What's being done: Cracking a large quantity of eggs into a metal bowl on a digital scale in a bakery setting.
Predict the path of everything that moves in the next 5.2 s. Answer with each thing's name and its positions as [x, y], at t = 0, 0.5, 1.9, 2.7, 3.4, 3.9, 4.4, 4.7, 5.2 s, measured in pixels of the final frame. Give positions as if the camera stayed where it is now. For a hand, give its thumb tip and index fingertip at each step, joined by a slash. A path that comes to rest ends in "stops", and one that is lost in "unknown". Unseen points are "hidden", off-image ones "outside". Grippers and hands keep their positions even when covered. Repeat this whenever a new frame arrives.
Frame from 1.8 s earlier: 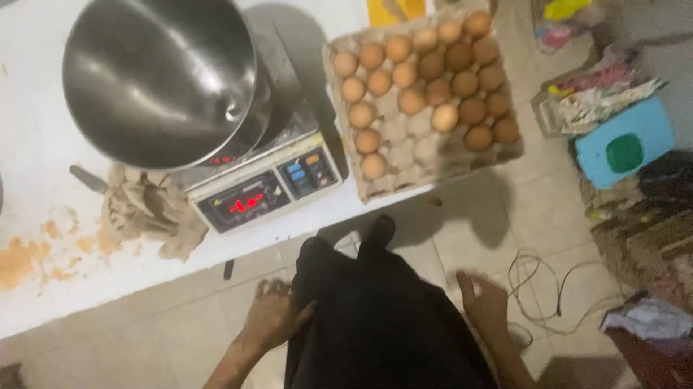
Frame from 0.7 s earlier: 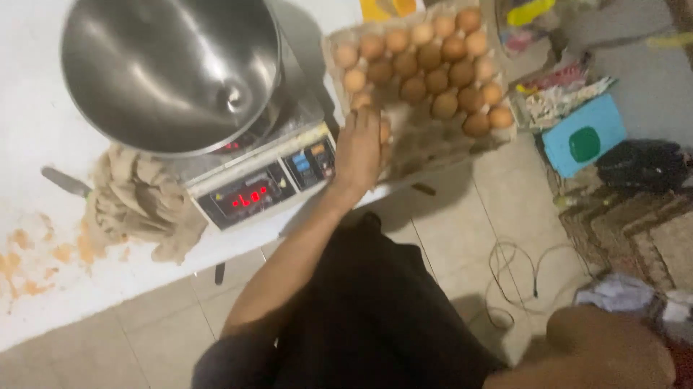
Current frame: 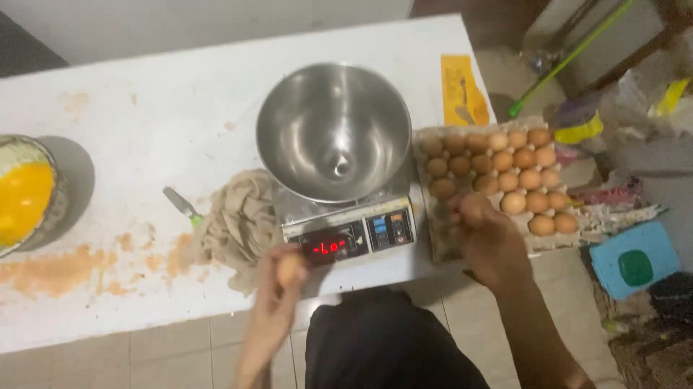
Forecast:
brown egg: [289, 269] [257, 140] [245, 117] [295, 109] [290, 101] [305, 94] [299, 71] [294, 79] [297, 82]
light brown egg: [473, 207] [406, 103] [415, 83] [354, 99] [345, 86] [348, 77] hidden hidden hidden
left hand: [299, 263]/[307, 247] [272, 146]/[255, 121] [263, 126]/[250, 106] [307, 121]/[297, 97] [307, 110]/[290, 92] [319, 102]/[303, 84] [314, 81]/[293, 66] [315, 92]/[290, 79] [323, 99]/[300, 84]
right hand: [486, 202]/[467, 195] [396, 120]/[397, 83] [401, 99]/[408, 59] [344, 115]/[348, 98] [327, 96]/[351, 81] [329, 87]/[356, 72] [339, 75]/[351, 79] [357, 103]/[355, 100] [346, 93]/[341, 100]

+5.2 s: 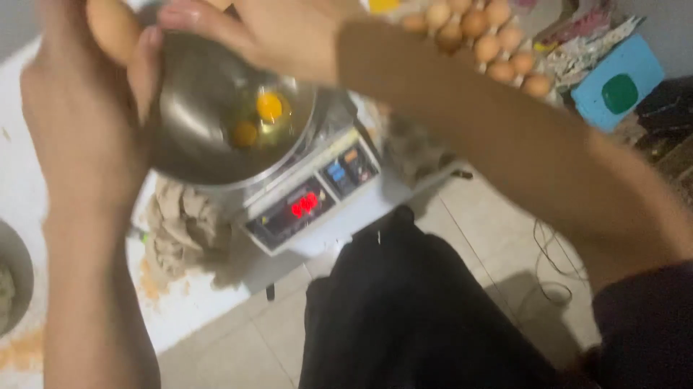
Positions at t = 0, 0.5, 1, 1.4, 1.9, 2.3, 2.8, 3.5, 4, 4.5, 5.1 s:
brown egg: [115, 29] [122, 31] [437, 80] [470, 143] [489, 137] [463, 88] [425, 103] stops
light brown egg: hidden [229, 8] [473, 98] [508, 120] [500, 127] [461, 78] [426, 96] stops
brown egg: [389, 92] [389, 92] [389, 92] [389, 92] [389, 92] [389, 92] [385, 89] [395, 196] [152, 169] [144, 136] [174, 73]
pale tan egg: hidden hidden hidden [508, 51] [508, 51] [508, 51] [479, 75] [505, 42] [362, 17] outside [205, 24]
left hand: [169, 40]/[121, 29] [159, 14]/outside [469, 93]/[434, 32] [472, 120]/[475, 113] [489, 126]/[482, 123] [467, 55]/[432, 64] [400, 100]/[396, 74] [410, 189]/[400, 181] [174, 166]/[125, 143] [155, 139]/[104, 111] [189, 84]/[134, 51]
right hand: [179, 21]/[196, 32] [203, 26]/outside [443, 112]/[432, 75] [486, 154]/[476, 79] [513, 119]/[508, 101] [461, 105]/[453, 81] [484, 88]/[474, 72] [497, 57]/[496, 28] [358, 37]/outside outside [212, 66]/[193, 12]

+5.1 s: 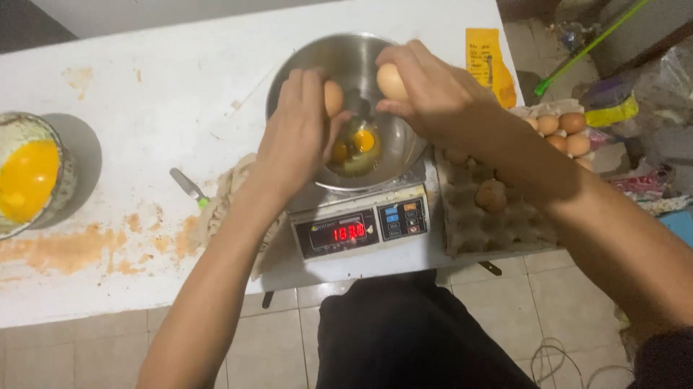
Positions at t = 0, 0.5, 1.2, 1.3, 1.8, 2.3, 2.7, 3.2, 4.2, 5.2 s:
brown egg: [330, 98] [329, 85] [302, 18] [323, 63] [297, 54] [430, 85] [555, 103] [483, 152] [469, 174] [462, 173]
pale tan egg: [393, 81] [378, 67] [381, 46] [381, 43] [373, 42] [459, 106] [558, 120] [572, 143] [497, 169] [488, 168]
brown egg: [457, 153] [457, 153] [457, 153] [457, 153] [457, 153] [457, 153] [457, 153] [457, 153] [457, 153] [470, 137]
brown egg: [485, 149] [485, 149] [485, 149] [485, 149] [485, 149] [485, 149] [485, 149] [485, 149] [485, 149] [555, 148]
left hand: [343, 111]/[325, 77] [349, 90]/[320, 81] [338, 45]/[300, 3] [333, 57]/[300, 18] [328, 68]/[291, 34] [469, 93]/[442, 72] [580, 118]/[549, 113] [503, 158]/[503, 145] [498, 188]/[481, 175] [467, 140]/[464, 130]
right hand: [375, 107]/[382, 70] [358, 78]/[373, 53] [373, 16]/[382, 25] [370, 38]/[381, 44] [353, 71]/[381, 55] [434, 124]/[446, 58] [553, 130]/[559, 77] [543, 166]/[552, 118] [505, 177]/[501, 159] [577, 140]/[553, 138]

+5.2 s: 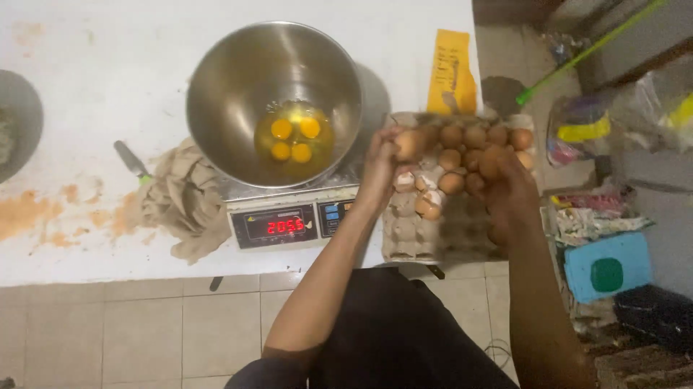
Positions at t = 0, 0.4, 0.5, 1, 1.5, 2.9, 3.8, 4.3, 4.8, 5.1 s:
brown egg: [407, 145] [332, 222] [231, 175] [182, 120] [236, 82] [153, 32] [224, 60] [435, 155] [415, 159] [425, 149]
brown egg: [493, 164] [417, 145] [393, 115] [359, 83] [301, 70] outside [370, 65] [471, 203] [451, 171] [445, 150]
left hand: [403, 148]/[404, 137] [345, 228]/[342, 198] [259, 187]/[250, 155] [197, 126]/[174, 95] [253, 95]/[231, 68] [195, 70]/[171, 29] [248, 90]/[222, 62] [436, 168]/[436, 145] [414, 166]/[417, 146] [440, 164]/[432, 136]
right hand: [509, 159]/[490, 154] [413, 151]/[413, 121] [379, 129]/[383, 88] [342, 94]/[345, 59] [278, 99]/[278, 59] [246, 36]/[283, 63] [362, 86]/[377, 85] [456, 215]/[476, 194] [428, 193]/[441, 161] [436, 158]/[447, 145]

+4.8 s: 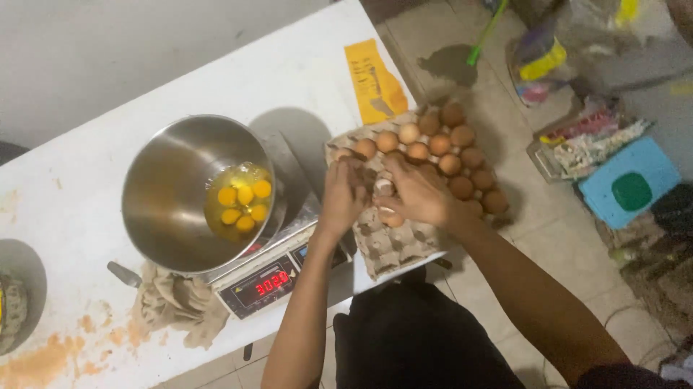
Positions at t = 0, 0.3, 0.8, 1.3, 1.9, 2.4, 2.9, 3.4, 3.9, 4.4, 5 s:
brown egg: [396, 171] [380, 156] [374, 164] hidden hidden hidden hidden [372, 168] stops
brown egg: [461, 187] [461, 187] [461, 187] [461, 187] [461, 187] [461, 187] [461, 187] [461, 187] [461, 187] [454, 181] [420, 251]
brown egg: [472, 210] [472, 210] [472, 210] [472, 210] [472, 210] [472, 210] [472, 210] [472, 210] [470, 202] [526, 222] [477, 204]
left hand: [362, 180]/[356, 161] [378, 172]/[361, 150] [359, 178]/[347, 154] [297, 291]/[297, 274] [203, 288]/[206, 282] [202, 280]/[204, 277] [233, 289]/[230, 288] [387, 267]/[390, 240] [446, 200]/[450, 177] [461, 201]/[453, 173] [425, 237]/[422, 233]
right hand: [382, 201]/[382, 167] [373, 167]/[378, 152] [389, 168]/[381, 165] [270, 161]/[232, 166] [279, 134]/[242, 152] [296, 149]/[272, 160] [555, 192]/[547, 176] [472, 320]/[498, 304] [464, 204]/[466, 188] [533, 217]/[520, 209] [480, 184]/[465, 179]

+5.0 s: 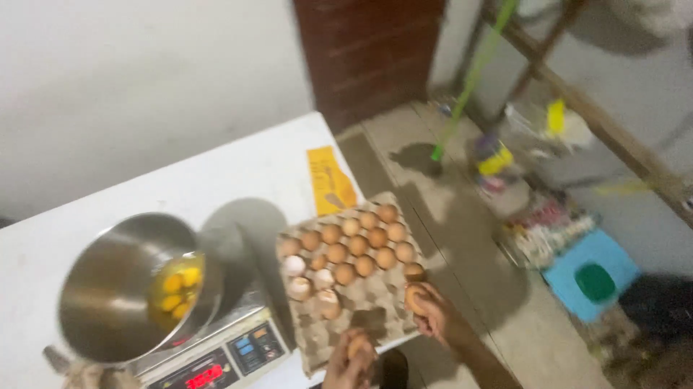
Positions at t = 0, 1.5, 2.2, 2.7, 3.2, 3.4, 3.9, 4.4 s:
brown egg: [358, 348] [14, 307] [93, 285] [76, 279] [8, 263] [52, 271] [49, 259] [3, 284]
brown egg: [417, 299] [120, 262] [133, 274] [123, 262] [102, 255] [92, 252] [82, 259] [104, 239]
left hand: [361, 332]/[363, 328] [36, 310]/[21, 288] [110, 292]/[91, 268] [98, 282]/[73, 260] [43, 269]/[10, 244] [75, 278]/[51, 252] [75, 267]/[57, 252] [63, 280]/[34, 266]
right hand: [417, 280]/[406, 273] [116, 276]/[112, 247] [124, 287]/[138, 286] [98, 276]/[131, 248] unknown

